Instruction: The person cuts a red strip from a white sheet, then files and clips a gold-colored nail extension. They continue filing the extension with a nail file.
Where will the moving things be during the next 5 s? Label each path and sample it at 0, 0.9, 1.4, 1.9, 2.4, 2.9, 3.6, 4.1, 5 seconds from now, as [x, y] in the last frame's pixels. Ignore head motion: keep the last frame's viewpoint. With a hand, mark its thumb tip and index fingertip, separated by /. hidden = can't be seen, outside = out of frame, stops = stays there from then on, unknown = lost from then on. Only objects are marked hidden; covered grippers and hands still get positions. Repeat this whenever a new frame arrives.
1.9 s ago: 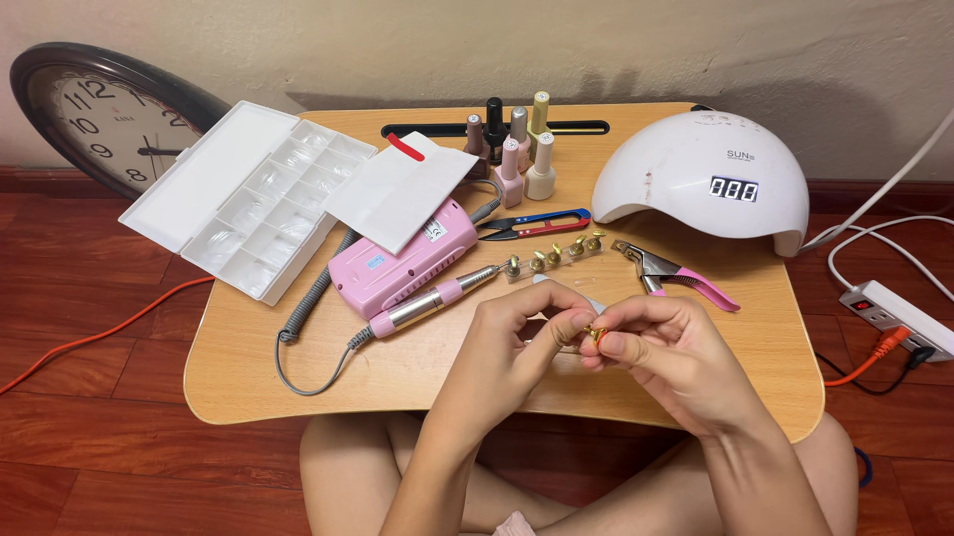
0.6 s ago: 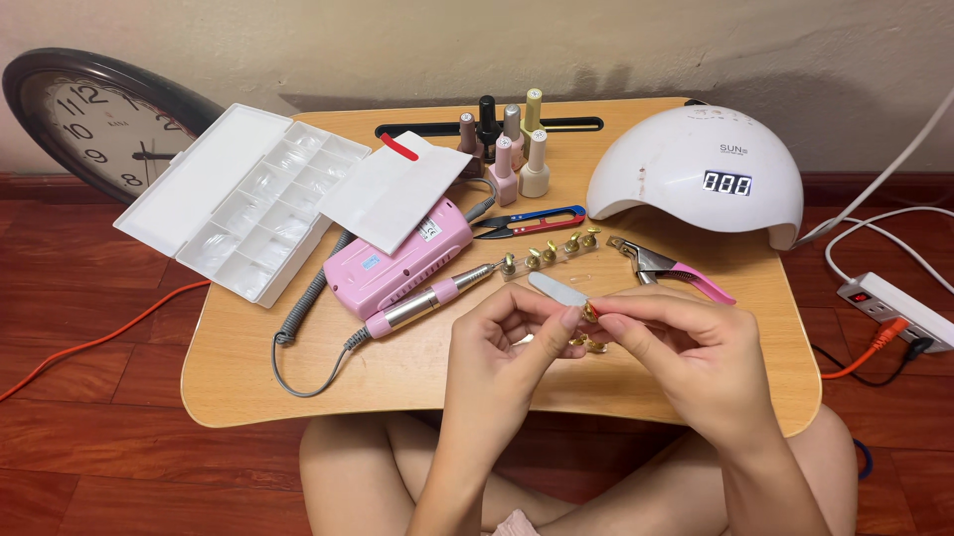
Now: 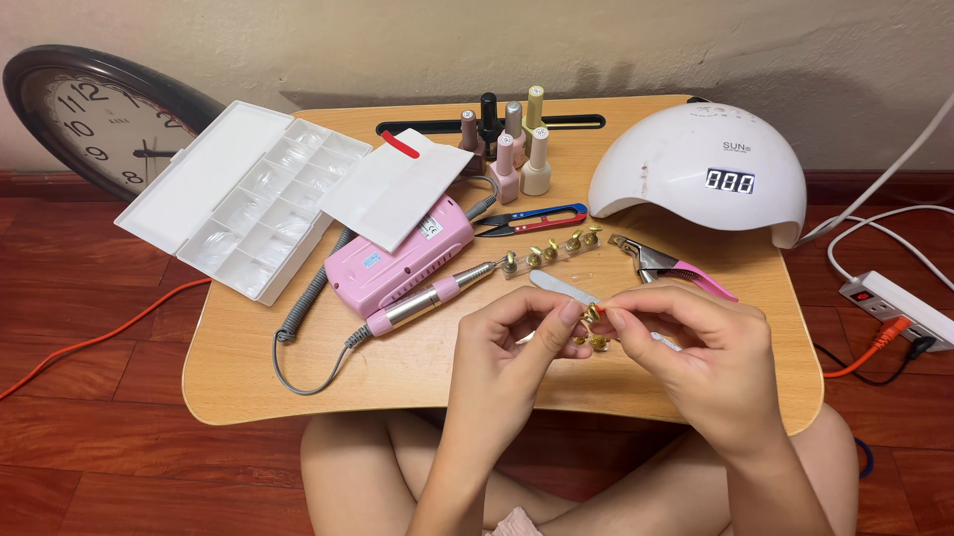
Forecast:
gold nail tip holder: [592, 314] [561, 281] [561, 283] hidden hidden hidden hidden [592, 288] [598, 303]
small red adhesive piece: hidden [584, 295] [584, 301] hidden hidden hidden [613, 313] [611, 318] [607, 328]
left hand: [576, 310]/[588, 315] [587, 308]/[589, 276] [583, 317]/[590, 279] [599, 319]/[601, 277] [603, 328]/[610, 264] [615, 335]/[611, 261] [605, 328]/[610, 258] [611, 330]/[613, 281] [597, 337]/[592, 262]
right hand: [612, 321]/[608, 312] [604, 306]/[596, 295] [598, 308]/[593, 300] [601, 313]/[601, 297] [608, 321]/[607, 299] [626, 324]/[621, 311] [623, 334]/[632, 315] [625, 327]/[622, 318] [623, 339]/[621, 329]

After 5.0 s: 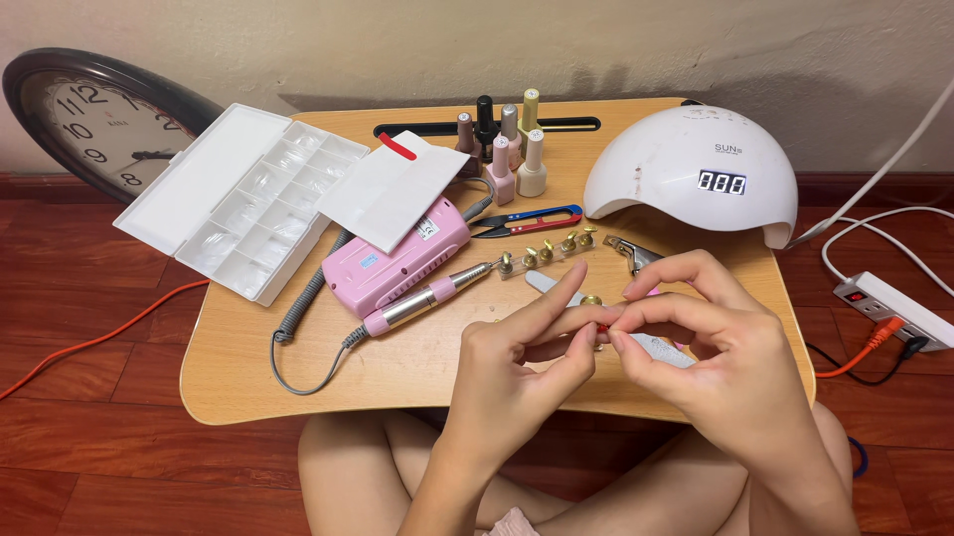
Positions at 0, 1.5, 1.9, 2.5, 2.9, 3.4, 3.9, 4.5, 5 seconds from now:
gold nail tip holder: [592, 302] [588, 331] [580, 352] [491, 286] [493, 288] [491, 287] [492, 286] [531, 320] [579, 362]
small red adhesive piece: [602, 328] [612, 228] stops
left hand: [591, 336]/[586, 262] [565, 344]/[585, 278] [572, 358]/[590, 330] [493, 295]/[493, 282] [491, 296]/[492, 286] [490, 296]/[491, 287] [489, 296]/[490, 287] [531, 316]/[542, 310] [559, 359]/[574, 352]
right hand: [617, 338]/[615, 328] [597, 333]/[576, 309] [583, 347]/[552, 340] [596, 277]/[588, 275] [586, 284]/[584, 281] [577, 285]/[583, 276] [581, 280]/[586, 277] [583, 279]/[578, 276] [597, 312]/[588, 311]

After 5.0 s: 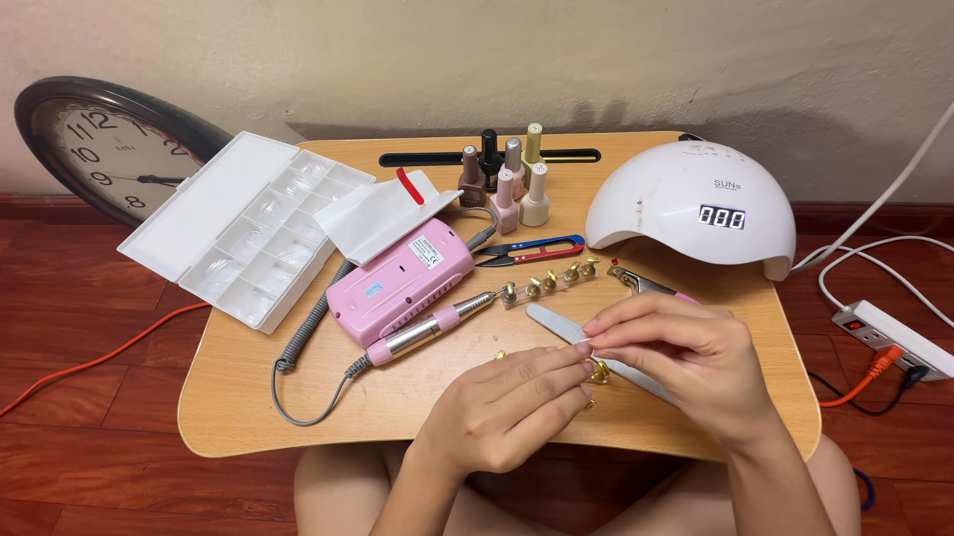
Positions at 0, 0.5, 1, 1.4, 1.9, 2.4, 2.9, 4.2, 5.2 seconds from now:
gold nail tip holder: [589, 402] hidden hidden hidden hidden [635, 430] [622, 426] [610, 362] [596, 358]
clear nail tip: [586, 348] [594, 352] [595, 360] [606, 372] [627, 395] [630, 385] [619, 373] [610, 359] [596, 355]
left hand: [570, 399]/[584, 391] [582, 407]/[593, 397] [580, 422]/[596, 403] [586, 430]/[605, 413] [590, 448]/[624, 437] [596, 445]/[631, 430] [602, 425]/[620, 417] [606, 372]/[605, 357] [577, 346]/[594, 348]
right hand: [605, 349]/[596, 348] [614, 355]/[602, 352] [620, 373]/[600, 359] [619, 377]/[617, 378] [639, 408]/[643, 401] [630, 401]/[637, 379] [635, 381]/[627, 366] [625, 374]/[623, 364] [601, 363]/[567, 355]

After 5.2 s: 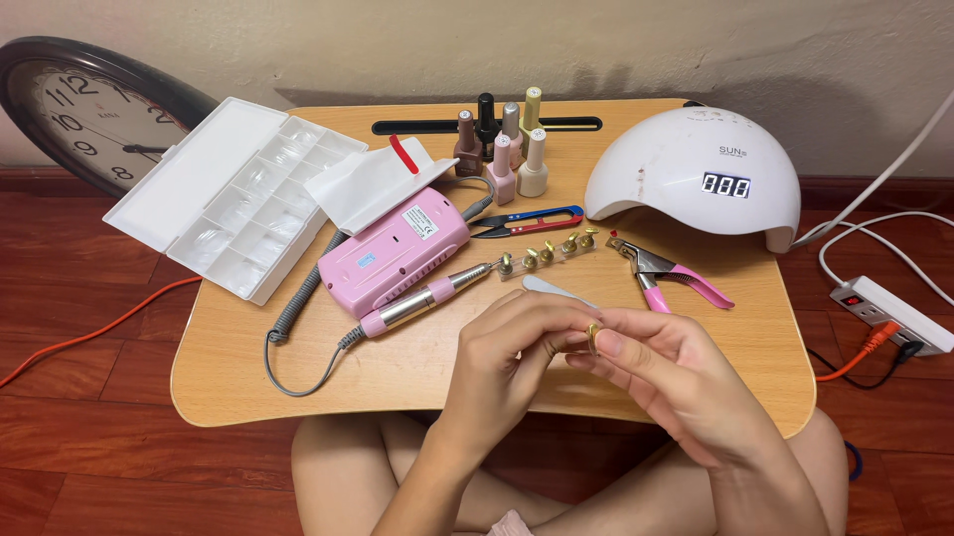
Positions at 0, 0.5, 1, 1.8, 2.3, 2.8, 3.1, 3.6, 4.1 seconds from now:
gold nail tip holder: [593, 337] [594, 333] [581, 329] [574, 327] [570, 325] [539, 327] [540, 317] [568, 312] [603, 322]
pink-handled nail tip clipper: [659, 268] [659, 268] [659, 268] [659, 268] [659, 268] [655, 269] [682, 269] [682, 310] [661, 284]
clear nail tip: [593, 333] [594, 331] [581, 326] [574, 323] [570, 322] [540, 325] [541, 317] [568, 309] [603, 319]
left hand: [574, 325]/[591, 327] [558, 325]/[592, 327] [561, 321]/[578, 322] [560, 327]/[581, 328] [560, 322]/[570, 323] [533, 335]/[533, 303] [529, 327]/[544, 311] [563, 319]/[579, 302] [584, 323]/[596, 312]
right hand: [598, 342]/[564, 334] [597, 339]/[556, 333] [585, 331]/[550, 332] [579, 329]/[536, 324] [648, 272]/[536, 314] [656, 307]/[684, 258] [683, 308]/[705, 272] [642, 340]/[619, 316] [626, 335]/[607, 295]

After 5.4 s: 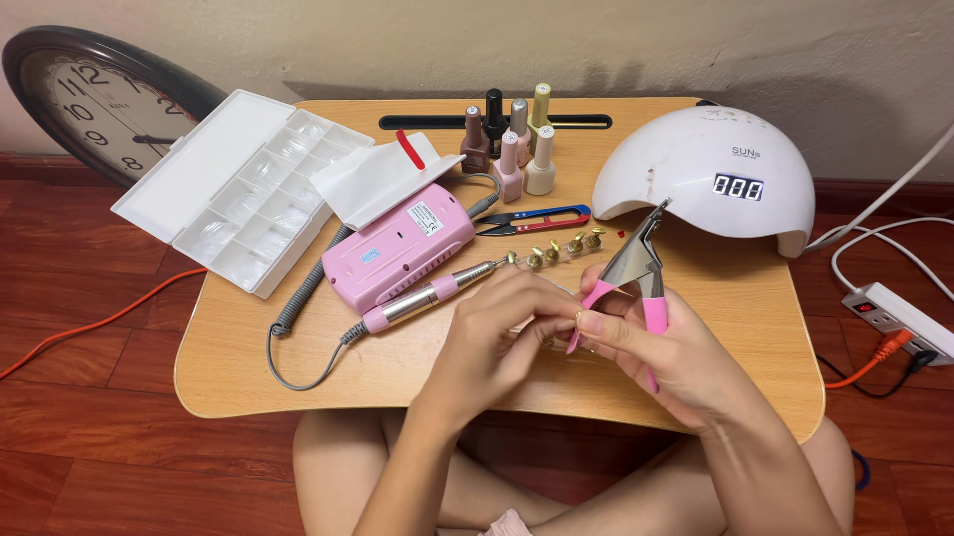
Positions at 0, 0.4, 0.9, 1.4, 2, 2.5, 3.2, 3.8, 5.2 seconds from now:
gold nail tip holder: [578, 320] [563, 317] [571, 308] [581, 312] [582, 312] [582, 310] [587, 311] [578, 299] [578, 315]
pink-handled nail tip clipper: [632, 272] [628, 372] [597, 371] [599, 366] [601, 366] [601, 365] [603, 364] [598, 349] [607, 370]
clear nail tip: hidden [564, 317] [574, 309] [584, 314] [585, 313] [585, 312] [590, 312] [581, 300] [580, 316]
left hand: [558, 314]/[581, 316] [552, 324]/[564, 319] [563, 323]/[567, 314] [574, 329]/[577, 316] [575, 327]/[578, 317] [575, 327]/[578, 316] [577, 327]/[581, 317] [572, 312]/[575, 305] [568, 331]/[572, 323]
right hand: [585, 320]/[583, 285] [591, 391]/[580, 401] [567, 384]/[575, 415] [567, 374]/[573, 398] [568, 371]/[575, 402] [566, 370]/[579, 408] [570, 368]/[580, 403] [564, 354]/[579, 403] [569, 376]/[568, 394]

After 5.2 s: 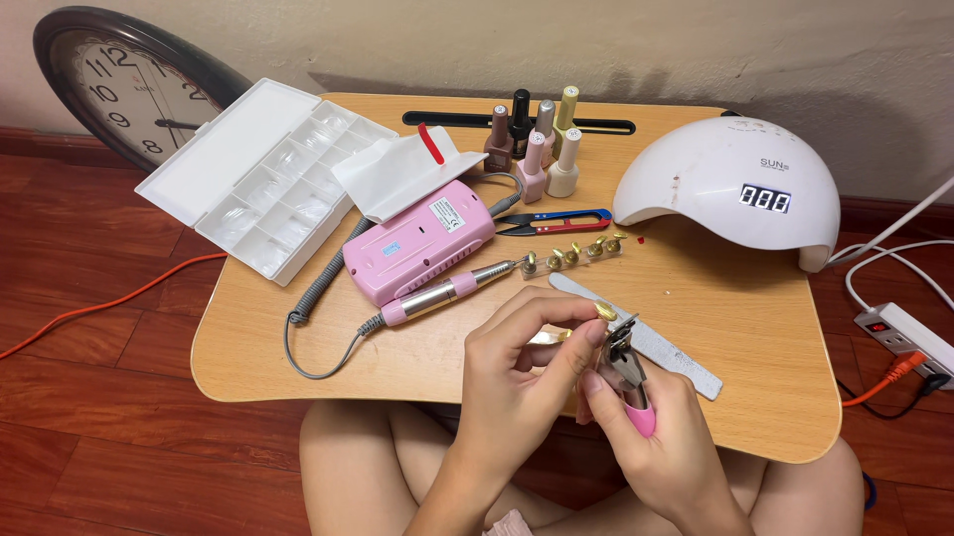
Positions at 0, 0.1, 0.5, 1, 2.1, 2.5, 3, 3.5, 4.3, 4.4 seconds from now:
gold nail tip holder: [605, 311] [604, 311] [608, 312] [607, 310] [577, 319] [557, 313] [527, 298] [508, 274] [593, 297] [589, 292]
pink-handled nail tip clipper: [628, 369] [627, 369] [627, 370] [629, 367] [668, 293] [666, 291] [680, 301] [687, 297] stops
gray nail file: [639, 337] [639, 337] [639, 337] [639, 337] [639, 337] [639, 337] [639, 337] [668, 315] [628, 280] [618, 267]
clear nail tip: [607, 313] [606, 312] [610, 313] [610, 311] [579, 319] [558, 313] [527, 298] [508, 274] [594, 297] [590, 293]
left hand: [594, 327]/[598, 319] [596, 327]/[601, 321] [596, 330]/[602, 319] [597, 327]/[601, 318] [570, 329]/[575, 315] [552, 328]/[561, 301] [534, 314]/[530, 272] [518, 286]/[509, 246] [582, 300]/[605, 277] [582, 298]/[599, 276]
right hand: [588, 374]/[586, 392] [587, 375]/[588, 398] [587, 370]/[586, 384] [589, 371]/[601, 418] [665, 309]/[688, 274] [662, 308]/[687, 259] [668, 341]/[671, 289] [676, 338]/[688, 297] [663, 270]/[654, 269] [653, 263]/[647, 261]

